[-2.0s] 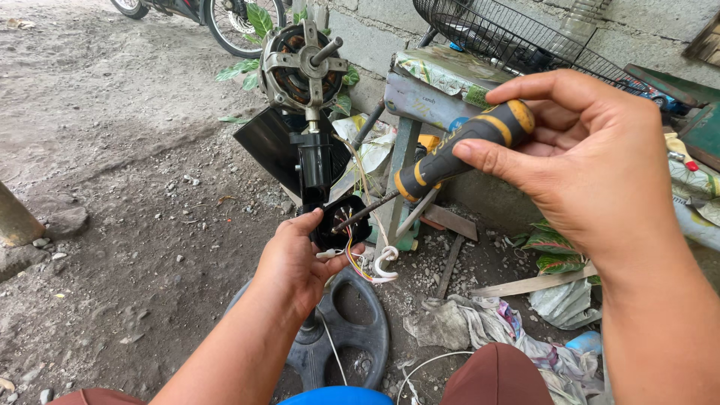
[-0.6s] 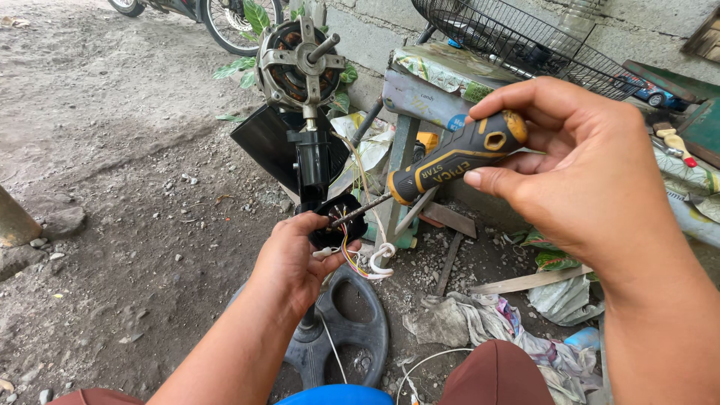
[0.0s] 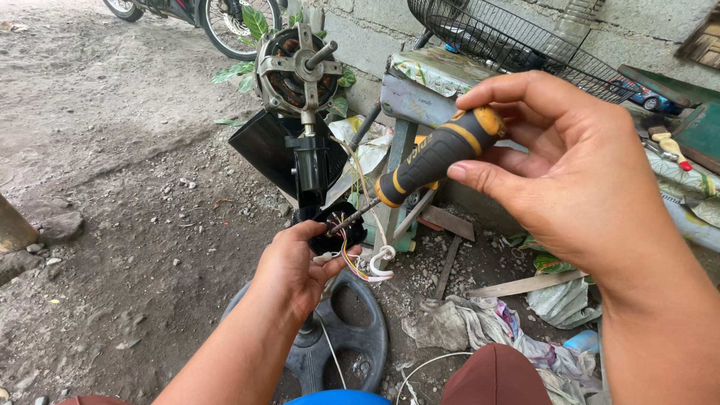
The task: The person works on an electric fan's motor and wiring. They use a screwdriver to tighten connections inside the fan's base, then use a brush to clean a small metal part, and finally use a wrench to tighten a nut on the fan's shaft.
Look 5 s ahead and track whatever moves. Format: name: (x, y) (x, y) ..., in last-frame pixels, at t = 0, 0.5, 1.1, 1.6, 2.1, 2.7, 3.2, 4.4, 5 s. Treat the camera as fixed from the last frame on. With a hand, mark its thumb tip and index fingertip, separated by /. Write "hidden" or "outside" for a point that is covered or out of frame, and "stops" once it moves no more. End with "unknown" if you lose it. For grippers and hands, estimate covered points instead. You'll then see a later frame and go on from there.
black and yellow screwdriver: (413, 174) (408, 174) (405, 181) (407, 180) (408, 184) (402, 188) stops
left hand: (320, 224)/(331, 227) (316, 225)/(333, 226) (308, 225)/(332, 224) (309, 224)/(332, 223) (308, 227)/(333, 228) stops
right hand: (459, 171)/(467, 107) (449, 170)/(457, 96) (450, 175)/(448, 111) (451, 168)/(453, 109) (445, 187)/(454, 130) (443, 189)/(438, 129) (436, 188)/(444, 113) (435, 183)/(436, 126) (450, 183)/(458, 124)

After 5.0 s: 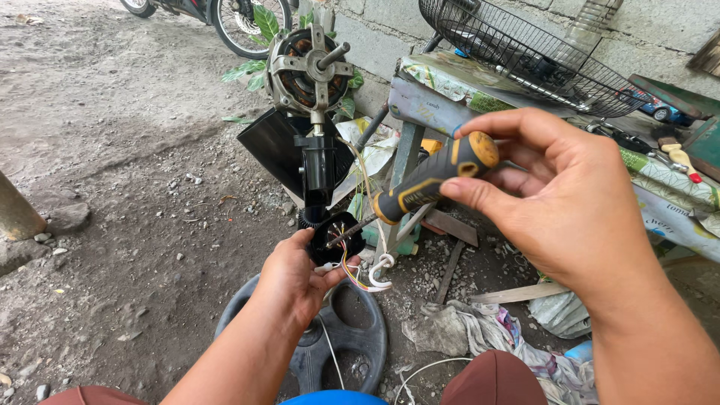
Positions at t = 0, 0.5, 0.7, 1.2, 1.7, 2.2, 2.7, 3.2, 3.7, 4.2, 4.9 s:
black and yellow screwdriver: (409, 194) (424, 195) (425, 195) (430, 199) (433, 202) (433, 200) (430, 203) (431, 205) (418, 218) (403, 219) (405, 222)
right hand: (457, 189)/(466, 131) (462, 160)/(473, 147) (448, 171)/(457, 130) (448, 166)/(486, 141) (444, 172)/(484, 161) (440, 187)/(484, 167) (429, 215)/(461, 168) (427, 196)/(472, 169) (418, 199)/(472, 191) (403, 231)/(442, 186) (410, 240)/(436, 193)

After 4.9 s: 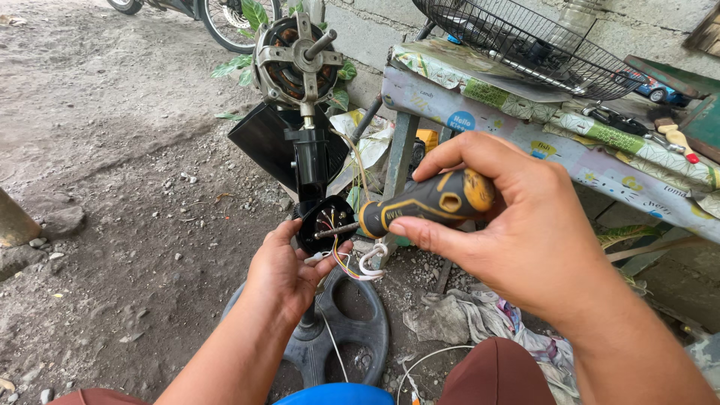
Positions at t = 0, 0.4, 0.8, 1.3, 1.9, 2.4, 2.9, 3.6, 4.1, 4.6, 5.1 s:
black and yellow screwdriver: (397, 211) (399, 215) (398, 225) (394, 232) (392, 232) (398, 233) (397, 233) (403, 227) (397, 233) (402, 232) (405, 228)
left hand: (295, 222)/(316, 221) (297, 222)/(315, 222) (295, 224)/(321, 225) (292, 227)/(316, 228) (290, 228)/(307, 228) (292, 226)/(301, 230) (289, 226)/(292, 233) (292, 224)/(294, 232) (288, 228)/(291, 236) (290, 227)/(303, 228) (291, 225)/(304, 225)
right hand: (402, 230)/(427, 181) (404, 184)/(461, 188) (399, 247)/(429, 193) (390, 252)/(427, 196) (392, 233)/(441, 190) (407, 215)/(465, 219) (408, 237)/(429, 209) (416, 207)/(454, 207) (406, 248)/(439, 205) (408, 250)/(436, 195) (432, 204)/(471, 220)

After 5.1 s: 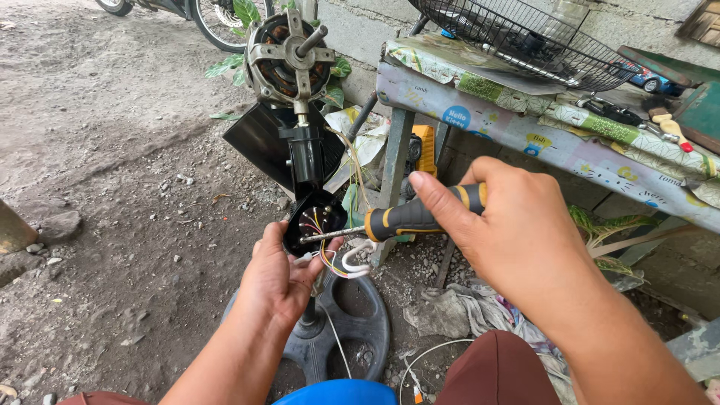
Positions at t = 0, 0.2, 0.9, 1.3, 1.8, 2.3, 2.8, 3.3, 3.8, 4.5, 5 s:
black and yellow screwdriver: (399, 220) (397, 220) (380, 239) (402, 233) (454, 198) (433, 202) (440, 202) (432, 207) (420, 208) stops
black switch housing with wires: (315, 222) (314, 221) (307, 226) (310, 221) (326, 212) (329, 215) (330, 221) (331, 225) (330, 233) stops
left hand: (286, 221)/(299, 221) (285, 220)/(297, 222) (278, 224)/(278, 232) (278, 219)/(302, 219) (289, 201)/(320, 211) (293, 204)/(319, 208) (296, 208)/(320, 214) (304, 207)/(321, 215) (307, 211)/(324, 221) (306, 213)/(324, 226) (308, 215)/(324, 229)
right hand: (425, 195)/(465, 210) (406, 230)/(433, 169) (396, 216)/(433, 218) (424, 239)/(448, 222) (483, 186)/(494, 192) (464, 191)/(472, 193) (472, 188)/(480, 190) (458, 196)/(470, 192) (449, 229)/(455, 185) (451, 231)/(446, 182) (453, 232)/(442, 183)

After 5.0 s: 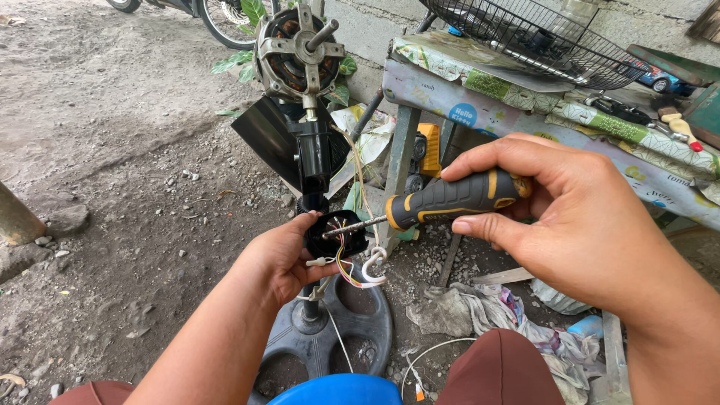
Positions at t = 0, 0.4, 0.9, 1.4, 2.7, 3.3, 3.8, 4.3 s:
black and yellow screwdriver: (426, 205) (426, 205) (425, 205) (426, 204) (414, 224) (432, 206) (436, 216) (435, 211)
black switch housing with wires: (336, 235) (336, 236) (336, 236) (336, 236) (325, 236) (335, 250) (333, 238) (327, 232)
left hand: (315, 214)/(331, 228) (315, 214)/(332, 230) (315, 214)/(332, 230) (316, 214)/(332, 230) (305, 222)/(318, 227) (319, 225)/(345, 247) (314, 208)/(350, 224) (307, 205)/(339, 215)
right hand: (461, 231)/(451, 182) (461, 231)/(449, 186) (462, 232)/(451, 183) (462, 228)/(451, 183) (424, 224)/(457, 207) (454, 214)/(468, 184) (456, 223)/(473, 186) (458, 217)/(474, 181)

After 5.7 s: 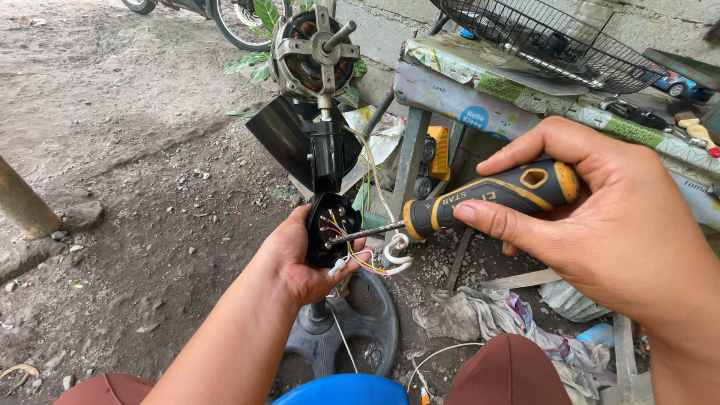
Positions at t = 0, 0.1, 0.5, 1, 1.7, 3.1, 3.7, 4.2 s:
black and yellow screwdriver: (448, 210) (448, 210) (447, 213) (444, 215) (424, 221) (427, 233) (423, 235) (414, 227)
black switch housing with wires: (333, 230) (333, 229) (333, 230) (329, 228) (317, 228) (311, 219) (306, 223) (308, 227)
left hand: (314, 205)/(343, 212) (314, 204)/(343, 211) (314, 205)/(344, 212) (311, 200)/(343, 211) (289, 204)/(328, 213) (275, 198)/(322, 203) (269, 204)/(319, 205) (270, 203)/(316, 205)
right hand: (471, 218)/(489, 181) (472, 218)/(490, 180) (469, 222)/(490, 181) (463, 233)/(485, 185) (431, 226)/(462, 166) (453, 253)/(467, 200) (450, 215)/(474, 184) (450, 192)/(484, 221)

